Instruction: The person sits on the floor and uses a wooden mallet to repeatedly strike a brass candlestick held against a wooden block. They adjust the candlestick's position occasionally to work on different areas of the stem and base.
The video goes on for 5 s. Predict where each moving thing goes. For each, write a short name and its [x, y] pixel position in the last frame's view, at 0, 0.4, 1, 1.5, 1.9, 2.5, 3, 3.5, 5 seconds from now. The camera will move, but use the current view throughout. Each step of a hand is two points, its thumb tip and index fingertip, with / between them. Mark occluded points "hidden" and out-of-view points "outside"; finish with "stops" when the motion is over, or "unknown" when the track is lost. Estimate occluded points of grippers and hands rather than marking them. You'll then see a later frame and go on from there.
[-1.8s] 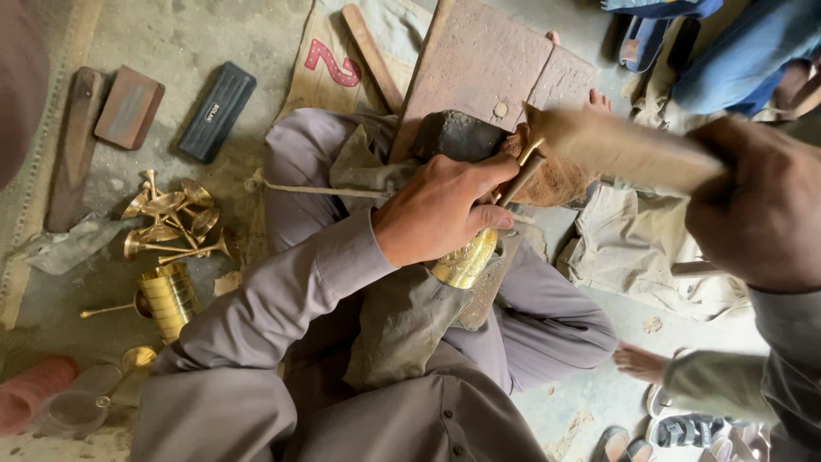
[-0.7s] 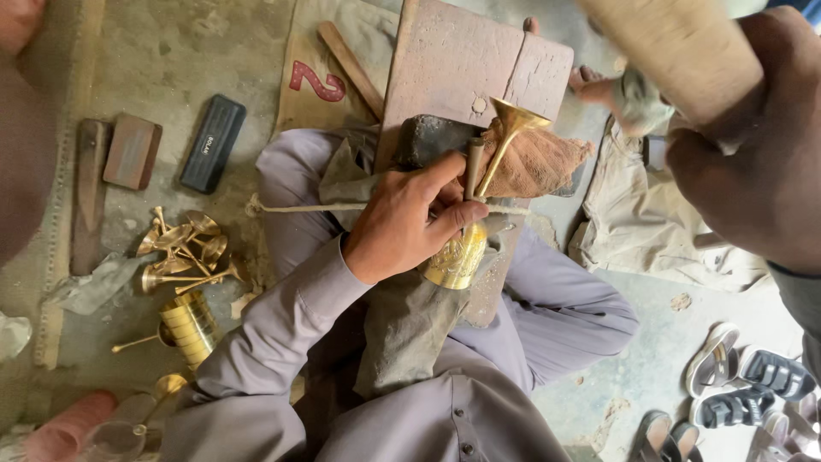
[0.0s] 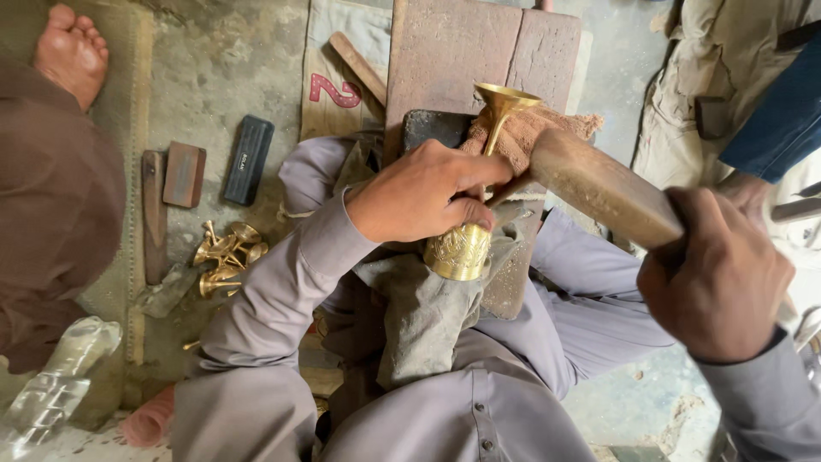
wooden mallet: [622, 199] [708, 222] [655, 158] [725, 207] [606, 274] [620, 268] [649, 232] [632, 269] [660, 144]
small metal chisel: [508, 191] [523, 205] [495, 196] [518, 216] [532, 250] [510, 207] [509, 207] [381, 207] [476, 196]
engraved brass candlestick: [472, 212] [468, 216] [471, 217] [467, 219] [466, 220] [460, 221] [459, 219] [450, 226] [446, 230]
left hand: [502, 224]/[510, 179] [509, 240]/[530, 188] [497, 234]/[485, 194] [505, 245]/[527, 201] [500, 232]/[560, 231] [498, 241]/[512, 188] [492, 234]/[509, 193] [399, 222]/[390, 195] [485, 228]/[465, 208]
right hand: [677, 238]/[701, 204] [663, 265]/[700, 235] [671, 219]/[687, 177] [670, 250]/[714, 207] [615, 296]/[638, 276] [605, 303]/[629, 283] [655, 273]/[686, 239] [596, 313]/[622, 300] [613, 222]/[651, 170]

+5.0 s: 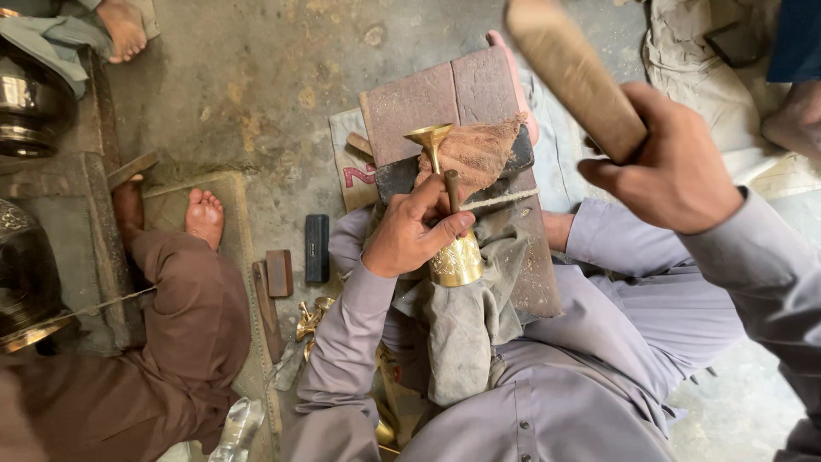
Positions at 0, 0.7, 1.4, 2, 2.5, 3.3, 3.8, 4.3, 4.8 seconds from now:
wooden mallet: [588, 90] [532, 85] [537, 83] [542, 147] [529, 143] [508, 159] [527, 168] [491, 152] [490, 108]
small metal chisel: [453, 196] [463, 197] [461, 199] [464, 207] [466, 205] [462, 209] [447, 211] stops
left hand: [468, 218]/[451, 208] [479, 220]/[462, 210] [476, 219]/[465, 209] [478, 223]/[472, 207] [480, 226]/[473, 208] [477, 228]/[468, 212] [462, 231]/[455, 210] [466, 235]/[460, 218] [469, 239]/[461, 220]
right hand: [583, 171]/[599, 113] [550, 159]/[539, 127] [556, 159]/[536, 123] [570, 157]/[552, 141] [561, 166]/[545, 136] [560, 172]/[548, 137] [574, 210]/[613, 166] [520, 174]/[538, 128] [517, 171]/[532, 130]

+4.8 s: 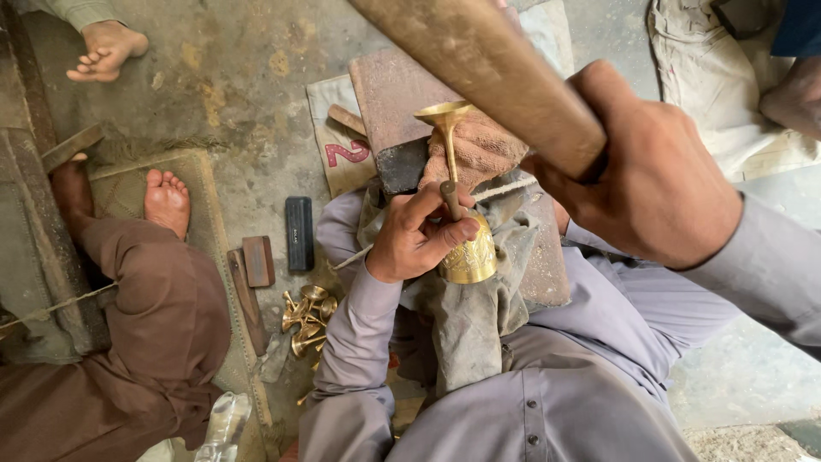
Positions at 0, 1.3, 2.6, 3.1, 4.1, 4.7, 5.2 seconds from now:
wooden mallet: [513, 83] [559, 178] [622, 105] [641, 67] [637, 77] [637, 82] [617, 113]
small metal chisel: [452, 203] [403, 195] [480, 169] [480, 168] [472, 172] [478, 177] [470, 193]
left hand: [475, 229]/[465, 207] [428, 210]/[421, 201] [486, 206]/[469, 175] [487, 205]/[470, 174] [481, 207]/[461, 186] [486, 214]/[466, 182] [480, 224]/[467, 205]
right hand: [543, 158]/[563, 112] [626, 207]/[630, 149] [652, 144]/[666, 83] [643, 145]/[668, 76] [658, 143]/[668, 87] [661, 148]/[665, 92] [685, 124]/[659, 68]

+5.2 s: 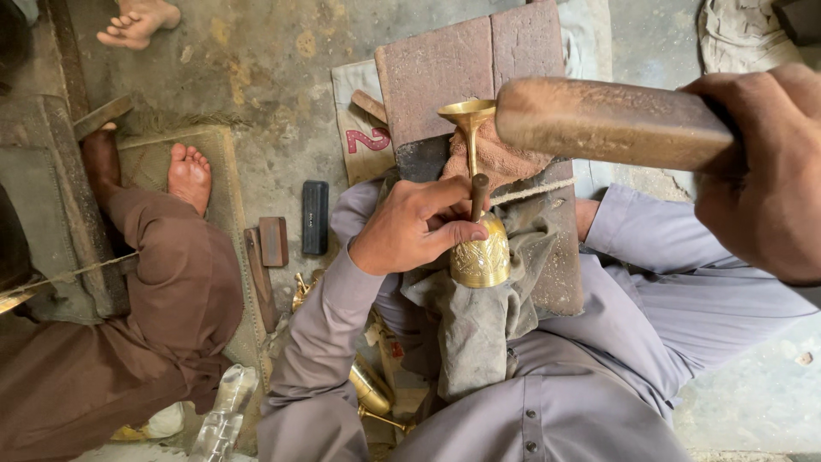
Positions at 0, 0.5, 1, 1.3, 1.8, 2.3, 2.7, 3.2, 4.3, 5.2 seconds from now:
wooden mallet: [641, 128] [615, 143] [619, 121] [617, 112] [613, 164] [624, 160] [628, 178] [668, 145] [594, 131] [567, 83]
small metal chisel: [478, 199] [473, 205] [473, 202] [473, 201] [474, 212] [482, 212] [455, 190] [460, 191] [473, 193] [460, 192]
left hand: [486, 232]/[474, 211] [485, 233]/[471, 208] [481, 234]/[468, 213] [482, 234]/[468, 215] [484, 232]/[483, 196] [489, 239]/[482, 211] [474, 221]/[462, 200] [472, 230]/[466, 197] [479, 226]/[472, 198] [480, 225]/[454, 212]
right hand: [714, 145]/[693, 84] [679, 148]/[649, 99] [678, 158]/[665, 88] [671, 139]/[679, 81] [700, 174]/[664, 126] [694, 170]/[670, 132] [704, 204]/[685, 150] [702, 181]/[694, 125] [673, 128]/[641, 74] [665, 94]/[641, 56]

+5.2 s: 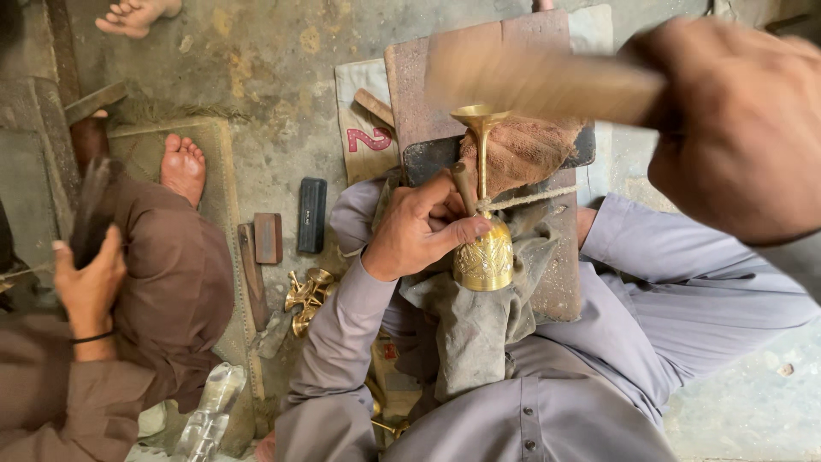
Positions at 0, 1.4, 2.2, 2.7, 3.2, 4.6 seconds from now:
wooden mallet: [577, 87] [566, 102] [568, 115] [571, 124] [668, 234] [745, 304]
small metal chisel: [466, 191] [462, 192] [459, 199] [458, 194] [410, 228] [403, 232]
engraved brass candlestick: [484, 228] [483, 229] [485, 230] [486, 230] [467, 222] [467, 222]
left hand: [484, 224]/[458, 211] [482, 224]/[460, 210] [481, 230]/[462, 217] [477, 228]/[463, 211] [442, 246]/[424, 232] [433, 243]/[414, 225]
right hand: [671, 101]/[651, 64] [645, 103]/[610, 64] [643, 83]/[614, 62] [640, 93]/[626, 73] [717, 246]/[743, 200] [698, 305]/[710, 297]

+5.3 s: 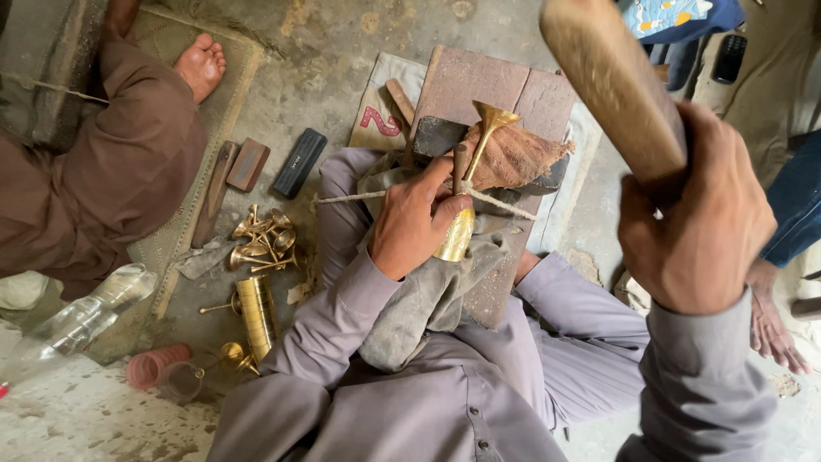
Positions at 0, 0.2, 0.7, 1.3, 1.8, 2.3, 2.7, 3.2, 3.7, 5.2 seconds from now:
wooden mallet: [629, 103] [590, 146] [588, 139] [590, 138] [540, 101] [558, 135] [560, 126] [622, 154] [637, 170] [622, 345]
small metal chisel: [459, 169] [455, 172] [452, 168] [450, 175] [449, 167] [451, 177] [453, 173] [487, 165] [504, 174] [386, 195]
left hand: [475, 196]/[459, 163] [473, 192]/[455, 158] [471, 189]/[451, 163] [471, 190]/[448, 173] [472, 187]/[450, 177] [473, 192]/[449, 185] [472, 194]/[453, 183] [494, 193]/[483, 166] [503, 204]/[492, 178] [411, 211]/[401, 201]
right hand: [647, 180]/[680, 121] [610, 143]/[618, 126] [602, 133]/[627, 124] [617, 123]/[612, 117] [617, 133]/[619, 121] [622, 120]/[618, 113] [626, 125]/[630, 112] [711, 197]/[699, 142] [681, 196]/[675, 162] [583, 347]/[614, 345]

